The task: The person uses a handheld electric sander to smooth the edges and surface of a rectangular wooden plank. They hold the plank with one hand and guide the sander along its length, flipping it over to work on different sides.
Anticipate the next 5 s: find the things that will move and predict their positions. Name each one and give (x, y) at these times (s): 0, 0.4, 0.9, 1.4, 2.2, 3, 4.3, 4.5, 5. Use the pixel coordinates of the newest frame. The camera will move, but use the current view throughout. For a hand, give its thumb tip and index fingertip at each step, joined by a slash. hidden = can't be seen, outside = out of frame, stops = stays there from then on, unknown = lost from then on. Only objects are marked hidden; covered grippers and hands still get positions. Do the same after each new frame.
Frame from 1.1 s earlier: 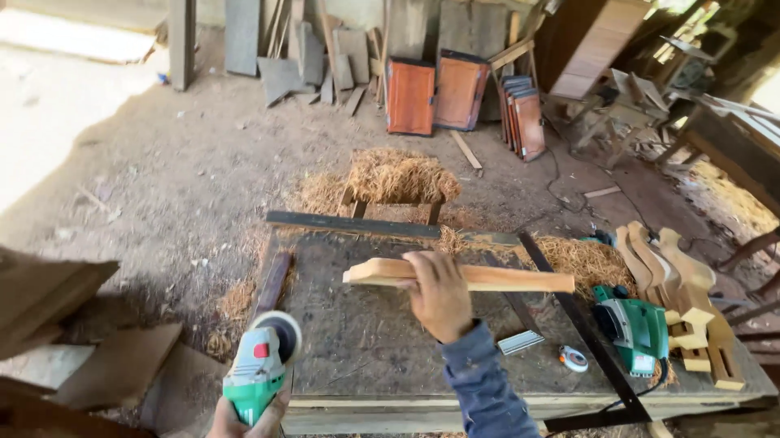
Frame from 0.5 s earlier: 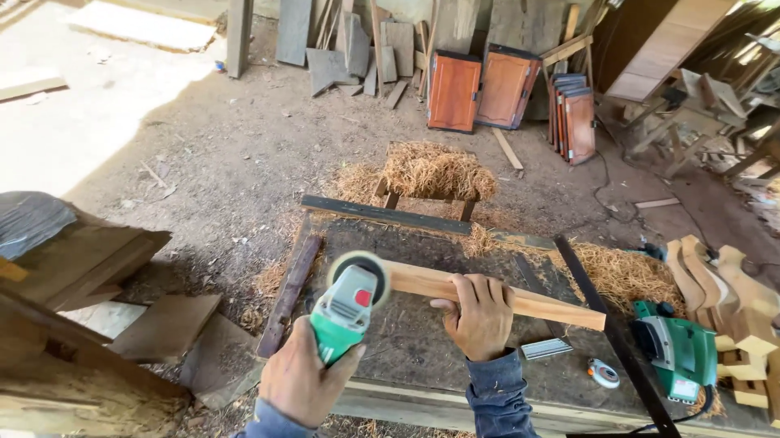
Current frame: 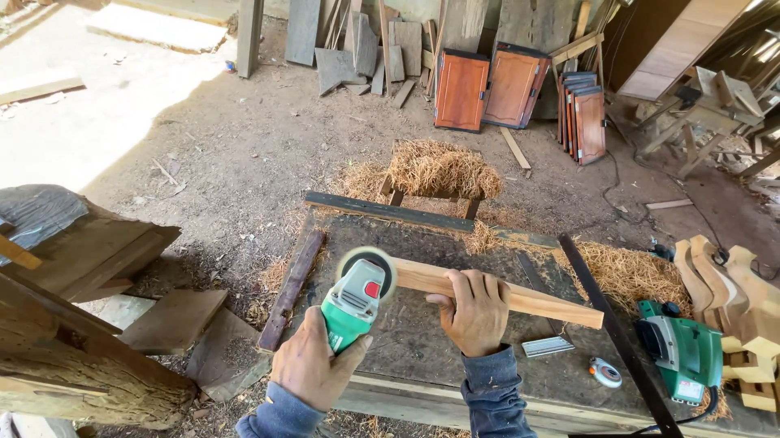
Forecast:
green angle grinder with sanding disc: (345, 324) (324, 320) (322, 322) (325, 325) (329, 328) (287, 332) (303, 341) (302, 343) (297, 342)
wavy-edged light wooden panel: (473, 290) (470, 290) (460, 295) (457, 295) (456, 296) (444, 318) (432, 314) stops
left hand: (365, 341)/(326, 326) (347, 332)/(325, 321) (341, 335)/(331, 316) (339, 328)/(342, 320) (340, 329)/(345, 322) (304, 328)/(301, 323) (308, 327)/(310, 335) (308, 326)/(309, 333) (301, 324)/(302, 334)
right hand: (428, 291)/(450, 274) (426, 294)/(448, 277) (421, 297)/(440, 281) (423, 300)/(442, 284) (423, 300)/(443, 284) (444, 378)/(437, 347) (331, 432)/(328, 390) (333, 430)/(331, 386) (333, 423)/(336, 375)

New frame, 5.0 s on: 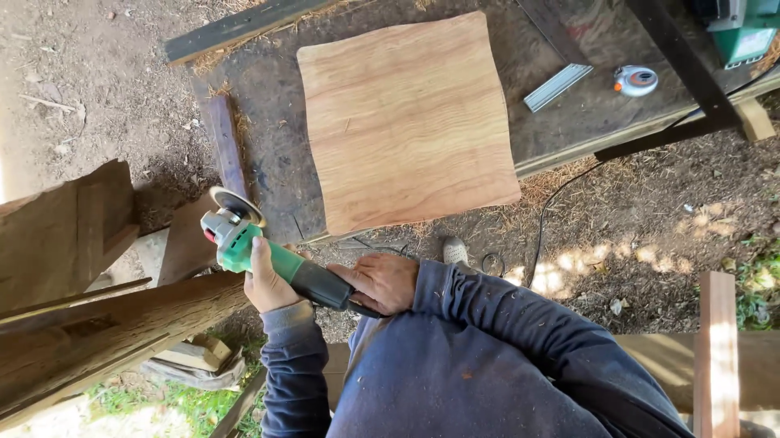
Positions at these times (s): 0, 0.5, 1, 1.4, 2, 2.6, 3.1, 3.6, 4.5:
green angle grinder with sanding disc: (266, 258) (254, 255) (253, 259) (316, 240) (454, 174) (632, 111) (637, 157) (592, 91) (576, 43)
try square with silver handle: (564, 44) (564, 44) (564, 44) (564, 44) (564, 44) (564, 44) (568, 37) (391, 99) (272, 161)
left hand: (254, 241)/(267, 243) (245, 240)/(257, 237) (248, 246)/(258, 242) (320, 234)/(318, 223) (442, 206)/(430, 185) (521, 163)/(510, 133) (537, 102)/(532, 85) (381, 184)/(373, 163) (300, 228)/(283, 230)
right hand: (354, 301)/(331, 261) (347, 299)/(326, 267) (347, 302)/(320, 266) (355, 300)/(346, 264) (474, 232)/(474, 191) (601, 153)/(626, 137) (602, 198)/(627, 183) (571, 134)/(593, 127) (558, 84)/(603, 61)

